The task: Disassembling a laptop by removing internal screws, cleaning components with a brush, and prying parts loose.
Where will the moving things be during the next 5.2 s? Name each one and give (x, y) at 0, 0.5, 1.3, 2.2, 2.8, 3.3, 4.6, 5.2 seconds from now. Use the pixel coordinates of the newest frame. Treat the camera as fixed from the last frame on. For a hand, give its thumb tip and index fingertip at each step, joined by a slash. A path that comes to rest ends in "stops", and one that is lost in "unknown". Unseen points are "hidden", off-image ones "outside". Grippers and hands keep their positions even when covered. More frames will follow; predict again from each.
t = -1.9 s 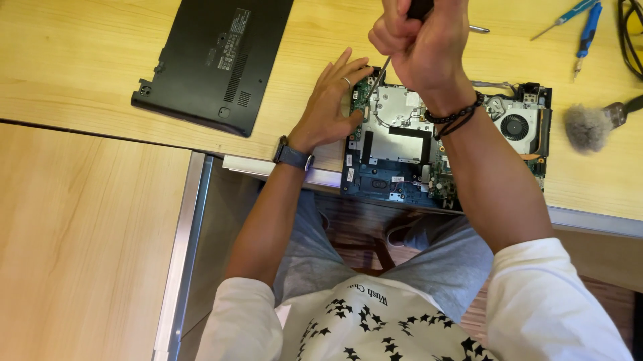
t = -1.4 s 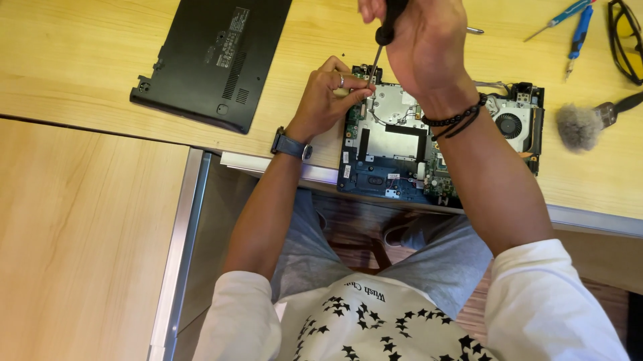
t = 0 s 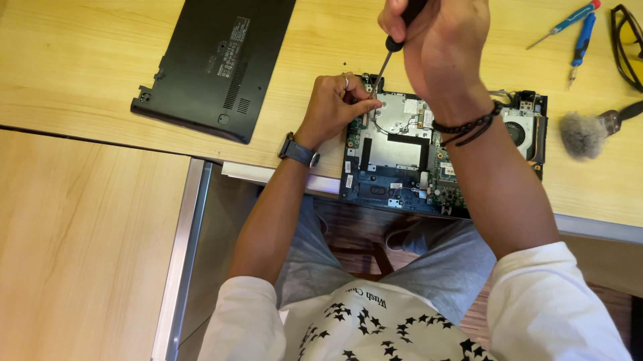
long black-handled screwdriver: (395, 42) (395, 39) (553, 54) (485, 58) stops
opened laptop with exposed motherboard: (442, 152) (442, 152) (442, 152) (440, 152) (464, 157) (462, 158) (450, 159) (445, 156)
blue precision screwdriver: (582, 45) (582, 45) (582, 45) (582, 45) (582, 45) (582, 45) outside (404, 71)
left hand: (382, 106)/(365, 104) (347, 76)/(352, 76) (344, 87)/(353, 62) (365, 124)/(344, 115) (376, 130)/(356, 116) (377, 139)/(355, 125) (371, 128)/(353, 120) (370, 127)/(353, 118)
right hand: outside/(405, 4) outside/(408, 14) (504, 5)/(505, 15) (429, 115)/(445, 90) (449, 131)/(473, 97) (454, 141)/(482, 105) (583, 9)/outside (385, 91)/(391, 83)

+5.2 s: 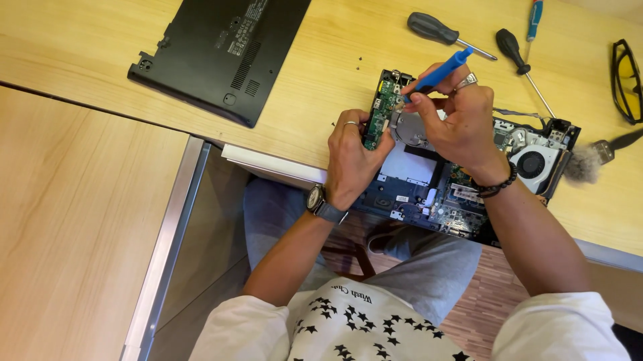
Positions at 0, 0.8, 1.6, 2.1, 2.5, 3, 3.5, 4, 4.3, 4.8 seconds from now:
blue precision screwdriver: (434, 77) (422, 71) (420, 92) (412, 93) (386, 103) (387, 104) (473, 57) (501, 93) (531, 98) (531, 98)
small green circuit board: (387, 91) (387, 91) hidden hidden hidden hidden (374, 102) (374, 96) (364, 70) (387, 87)
left hand: (385, 131)/(369, 118) (382, 127)/(370, 117) (418, 107)/(405, 95) (376, 162)/(386, 83) (375, 157)/(388, 91) (377, 157)/(391, 91) (367, 100)/(378, 98) (365, 91)/(373, 87) (353, 76)/(360, 62) (364, 81)/(379, 69)
right hand: (410, 95)/(416, 88) (408, 73)/(412, 55) (401, 73)/(434, 70) (416, 95)/(416, 81) (404, 83)/(391, 89) (405, 81)/(394, 84) (478, 56)/(483, 42) (501, 96)/(505, 90) (522, 90)/(529, 76) (610, 128)/(608, 126)

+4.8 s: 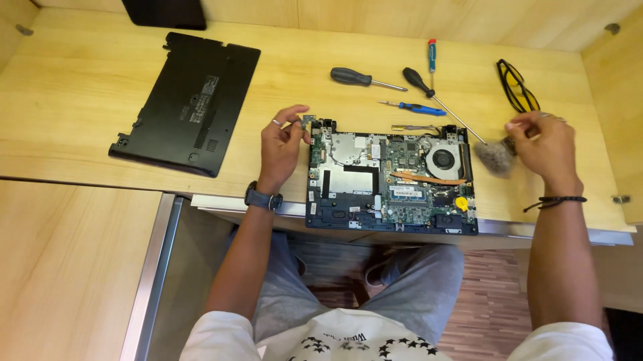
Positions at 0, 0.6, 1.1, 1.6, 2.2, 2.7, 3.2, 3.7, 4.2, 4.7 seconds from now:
small green circuit board: (306, 121) (327, 131) (335, 133) (342, 133) (335, 137) (338, 138) (334, 138) (339, 141) stops
black-handled dusting brush: (510, 146) (549, 124) (528, 136) (474, 149) (376, 125) (381, 124) (380, 132) (398, 119) (391, 127) (396, 119)
left hand: (300, 122)/(308, 111) (332, 132)/(338, 129) (330, 133)/(337, 127) (347, 145)/(341, 134) (337, 138)/(341, 129) (334, 140)/(340, 131) (336, 140)/(336, 135) (340, 145)/(341, 142) stops
right hand: (518, 123)/(516, 122) (492, 126)/(490, 130) (525, 151)/(511, 129) (474, 160)/(480, 134) (393, 113)/(376, 108) (377, 119)/(374, 106) (383, 121)/(377, 113) (384, 113)/(382, 102) (384, 114)/(378, 108) (390, 110)/(383, 103)

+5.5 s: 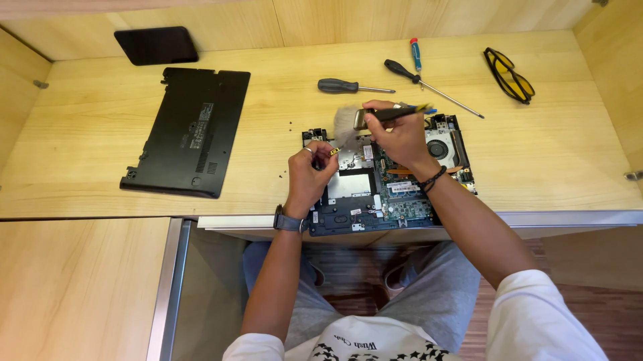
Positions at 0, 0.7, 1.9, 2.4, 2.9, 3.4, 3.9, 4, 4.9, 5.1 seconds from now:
small green circuit board: (333, 151) (331, 151) (327, 112) (341, 125) (333, 116) (285, 186) (334, 256) (345, 248) (351, 169) (344, 170)
black-handled dusting brush: (367, 118) (373, 115) (379, 138) (384, 124) (411, 99) (503, 172) (524, 202) (507, 233) (400, 154) (391, 163)
left hand: (334, 156)/(332, 153) (334, 156)/(332, 153) (333, 116)/(334, 110) (347, 133)/(348, 125) (335, 119)/(334, 112) (289, 190)/(286, 186) (335, 257)/(333, 247) (343, 251)/(343, 240) (349, 178)/(350, 173) (348, 177)/(349, 172)
right hand: (367, 116)/(362, 107) (376, 107)/(368, 103) (382, 121)/(374, 121) (391, 116)/(385, 113) (407, 107)/(405, 94) (495, 176)/(496, 177) (524, 209)/(535, 204) (512, 234)/(528, 225) (403, 161)/(412, 157) (395, 168)/(401, 166)

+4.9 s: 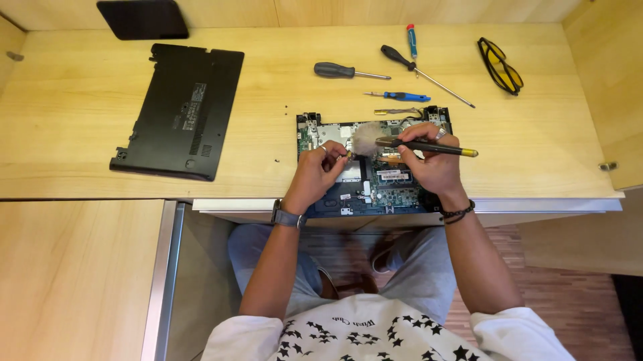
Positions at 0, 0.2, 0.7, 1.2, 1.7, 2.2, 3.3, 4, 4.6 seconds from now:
black-handled dusting brush: (394, 142) (384, 151) (385, 160) (389, 147) (377, 151) (391, 141) (408, 126) (405, 163) (394, 172)
right hand: (397, 150)/(405, 146) (388, 156)/(394, 155) (386, 162)/(391, 165) (393, 151)/(405, 153) (385, 152)/(403, 149) (395, 147)/(413, 151) (410, 126)/(422, 124) (404, 156)/(403, 149) (392, 162)/(391, 158)

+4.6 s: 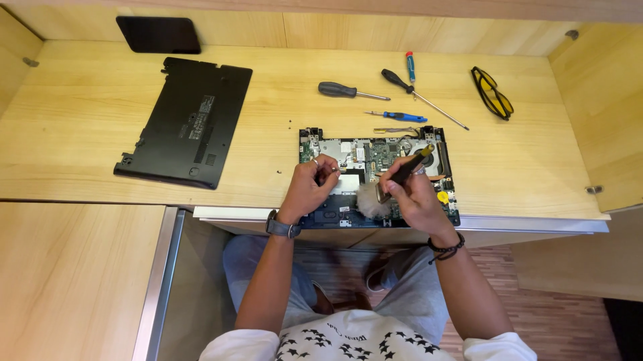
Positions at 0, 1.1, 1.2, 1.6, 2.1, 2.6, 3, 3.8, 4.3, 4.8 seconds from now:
black-handled dusting brush: (390, 186) (387, 183) (394, 168) (391, 170) (377, 164) (378, 170) (378, 167) (372, 170) (386, 160) (385, 159)
left hand: (336, 174)/(337, 172) (336, 172)/(336, 173) (337, 172)/(336, 173) (336, 171)/(338, 170) (333, 168)/(339, 157) (335, 168)/(337, 158) (336, 169)/(339, 159) (333, 168)/(332, 163) stops
right hand: (387, 177)/(387, 173) (387, 169)/(387, 163) (393, 158)/(393, 153) (381, 166)/(381, 166) (380, 159)/(388, 160) (391, 162)/(402, 161) (392, 162)/(402, 163) (383, 166)/(394, 169) (380, 162)/(385, 170) (388, 157)/(397, 162)

